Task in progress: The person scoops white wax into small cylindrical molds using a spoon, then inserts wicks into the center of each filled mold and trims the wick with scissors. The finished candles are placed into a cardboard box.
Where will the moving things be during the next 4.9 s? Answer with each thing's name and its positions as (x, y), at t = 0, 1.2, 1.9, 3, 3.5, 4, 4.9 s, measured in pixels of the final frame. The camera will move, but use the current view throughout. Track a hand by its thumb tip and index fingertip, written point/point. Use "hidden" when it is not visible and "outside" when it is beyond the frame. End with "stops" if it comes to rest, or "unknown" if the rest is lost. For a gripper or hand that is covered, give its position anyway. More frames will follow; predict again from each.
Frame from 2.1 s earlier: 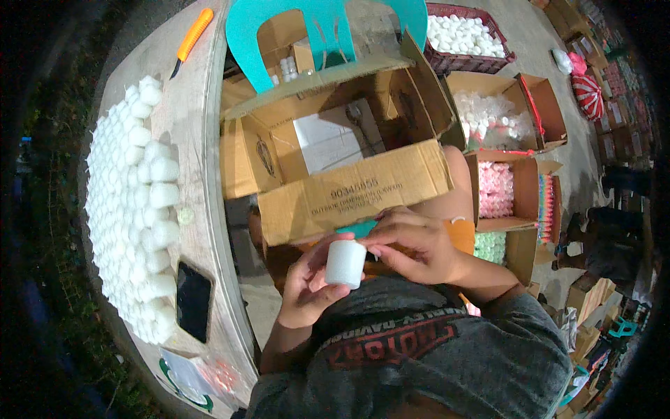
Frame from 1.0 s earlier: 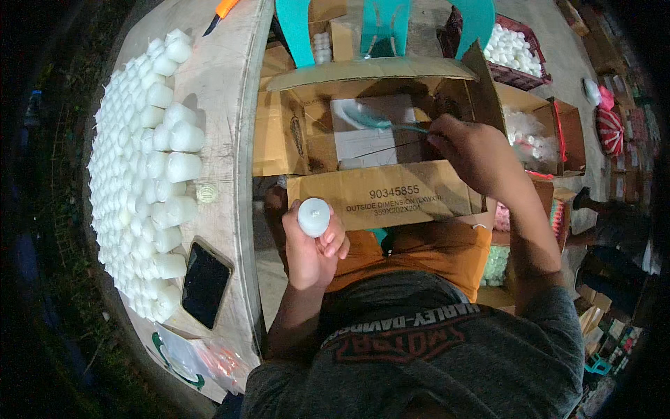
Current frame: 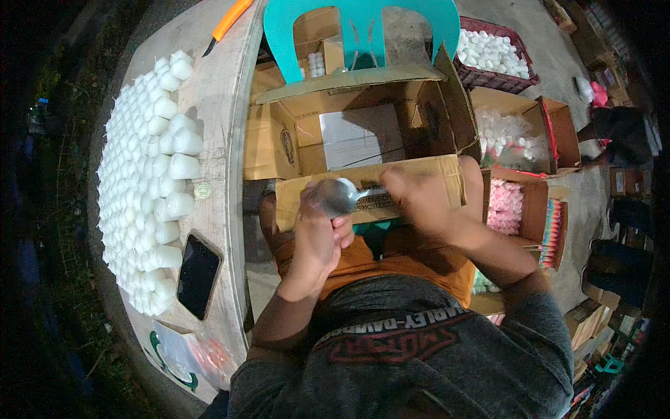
white cylindrical candle: (341, 195) hidden hidden (345, 229) (371, 260) (363, 270) (382, 300)
white cylindrical candle: hidden hidden (352, 162) (348, 191) (395, 239) (383, 234) (413, 287)
metal spoon: (354, 195) (382, 164) (355, 143) stops
white string wick: hidden hidden hidden (364, 163) (390, 211) (401, 239) (458, 282)
large printed cardboard box: (358, 141) (367, 178) (373, 159) (358, 143) stops
left hand: (312, 182)/(337, 199) (337, 166)/(330, 153) (350, 177)/(339, 161) (330, 170)/(360, 167) (366, 203)/(383, 184) (329, 204)/(373, 192) (401, 255)/(418, 244)
right hand: (413, 160)/(411, 152) (421, 193)/(419, 184) (405, 111)/(414, 109) (384, 174)/(387, 171) (399, 219)/(398, 210) (415, 256)/(415, 240) (510, 185)/(492, 187)

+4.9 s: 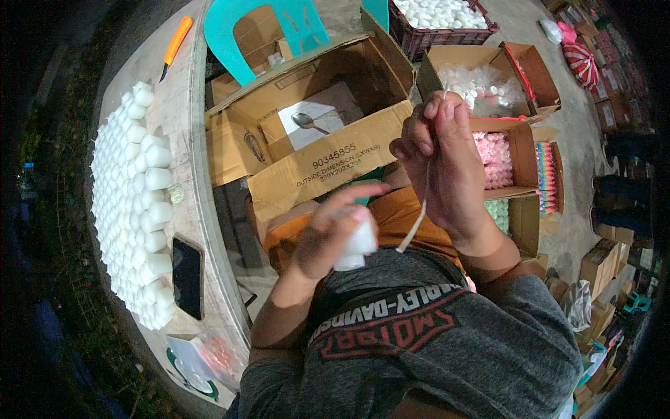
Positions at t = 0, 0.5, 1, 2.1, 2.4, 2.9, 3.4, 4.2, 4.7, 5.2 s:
white cylindrical candle: (349, 261) (370, 256) hidden (338, 241) (350, 249) (338, 248) (343, 247) (350, 250) (353, 251) (344, 249)
white cylindrical candle: (358, 233) (377, 226) (361, 220) (334, 192) (346, 199) (335, 196) (336, 197) (347, 207) (353, 209) (332, 199)
white string wick: (417, 222) (408, 175) (362, 205) (364, 192) (377, 200) (372, 200) (374, 195) hidden hidden (370, 198)
left hand: (355, 208)/(377, 197) (374, 208)/(390, 201) (387, 231)/(366, 196) (323, 196)/(327, 165) (356, 212)/(334, 168) (338, 207)/(324, 165) (347, 209)/(326, 168) (367, 223)/(333, 165) (373, 223)/(346, 178) (344, 209)/(323, 171)
right hand: (443, 105)/(425, 113) (427, 113)/(415, 112) (375, 211)/(371, 203) (376, 202)/(384, 172) (381, 209)/(390, 175) (382, 212)/(383, 184) (383, 207)/(379, 181) (376, 209)/(380, 174) (379, 210)/(376, 201) (384, 208)/(382, 198)

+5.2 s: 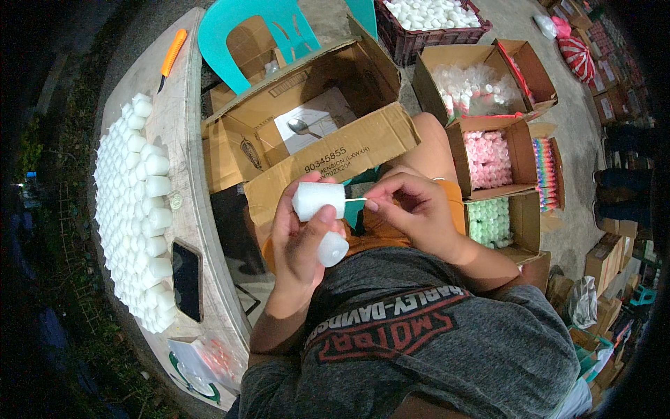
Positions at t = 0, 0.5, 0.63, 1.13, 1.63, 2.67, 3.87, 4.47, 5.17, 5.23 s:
white cylindrical candle: (332, 249) (333, 253) (335, 254) (345, 253) (354, 258) (336, 248) (325, 250) (325, 253) (322, 262) (324, 263)
white cylindrical candle: (319, 201) (324, 205) (325, 205) (331, 210) (340, 219) (313, 201) (321, 200) (320, 197) (316, 204) (317, 206)
white string wick: (357, 199) (373, 206) (373, 205) (378, 207) (372, 207) (360, 208) (368, 209) (365, 205) (345, 209) (345, 210)
left hand: (329, 210)/(311, 175) (329, 213)/(319, 178) (331, 216)/(320, 176) (351, 221)/(318, 177) (371, 227)/(343, 186) (326, 200)/(307, 173) (299, 205)/(321, 184) (293, 209)/(316, 183) (282, 211)/(305, 199) (283, 212)/(304, 201)
right hand: (371, 208)/(368, 199) (368, 213)/(368, 200) (366, 212)/(366, 199) (361, 213)/(360, 202) (362, 210)/(359, 196) (350, 214)/(352, 180) (350, 209)/(355, 197) (347, 210)/(352, 196) (354, 223)/(351, 204) (357, 223)/(353, 206)

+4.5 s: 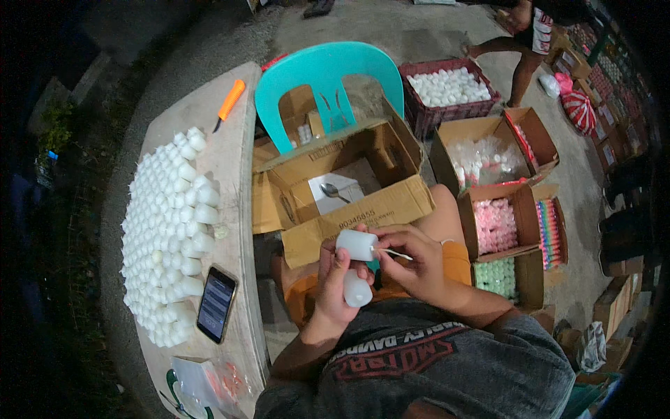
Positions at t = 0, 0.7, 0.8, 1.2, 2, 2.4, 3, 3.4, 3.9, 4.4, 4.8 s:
white cylindrical candle: (356, 290) (354, 295) (356, 296) (363, 300) (368, 305) (370, 304) (359, 300) (356, 298) (355, 299) (364, 302) (371, 303)
white cylindrical candle: (357, 245) (354, 250) (356, 251) (356, 256) (363, 270) (369, 272) (361, 261) (362, 262) (359, 263) (357, 268) (364, 271)
white string wick: (393, 252) (378, 253) (378, 254) hidden hidden hidden hidden hidden hidden hidden hidden
left hand: (337, 251)/(353, 235) (328, 251)/(345, 246) (330, 252)/(345, 247) (350, 270)/(334, 251) (378, 286)/(338, 263) (386, 283)/(351, 267) (373, 273)/(349, 241) (378, 275)/(356, 237) (374, 275)/(351, 239) (375, 277)/(353, 245) (383, 274)/(363, 245)
right hand: (378, 256)/(383, 245) (383, 265)/(384, 248) (385, 266)/(386, 250) (383, 266)/(385, 255) (381, 270)/(382, 259) (382, 268)/(382, 260) (384, 263)/(384, 254) (385, 260)/(384, 250) (386, 258)/(383, 252) (381, 265)/(378, 256) (382, 263)/(375, 254)

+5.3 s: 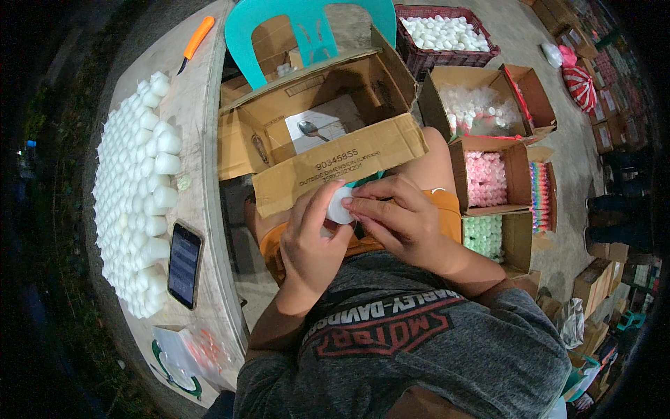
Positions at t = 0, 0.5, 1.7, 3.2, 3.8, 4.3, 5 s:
left hand: (343, 216)/(338, 180) (339, 214)/(340, 181) (338, 212)/(341, 180) (352, 217)/(320, 174) (353, 217)/(341, 176) (359, 210)/(345, 170) (332, 210)/(333, 168)
right hand: (362, 220)/(355, 203) (367, 218)/(366, 199) (367, 216)/(369, 201) (362, 209)/(361, 192) (353, 221)/(337, 207) (356, 214)/(340, 198) (355, 216)/(354, 202)

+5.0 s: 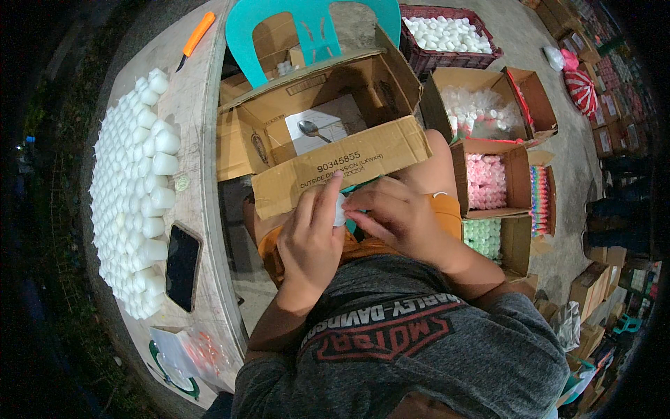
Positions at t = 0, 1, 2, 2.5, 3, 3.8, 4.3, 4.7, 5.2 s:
white cylindrical candle: hidden hidden (335, 267) (342, 269) (350, 271) (341, 275) (348, 268) (349, 278) (346, 272)
white cylindrical candle: (338, 209) (352, 225) (349, 203) (360, 223) (366, 241) (356, 247) (358, 238) (354, 248) (361, 242)
white string wick: hidden (369, 199) hidden hidden (378, 214) (363, 222) (365, 212) (367, 218) (371, 229)
left hand: (334, 214)/(337, 172) (372, 232)/(354, 203) (349, 217)/(352, 182) (373, 230)/(365, 186) (364, 225)/(378, 220) (352, 224)/(361, 226) (359, 224)/(363, 214) (344, 224)/(370, 223) (365, 230)/(371, 224)
right hand: (358, 221)/(357, 208) (373, 206)/(369, 189) (363, 218)/(361, 205) (374, 204)/(372, 196) (391, 194)/(396, 187) (374, 226)/(368, 215) (377, 214)/(378, 205) (389, 207)/(385, 194) (382, 224)/(374, 207)

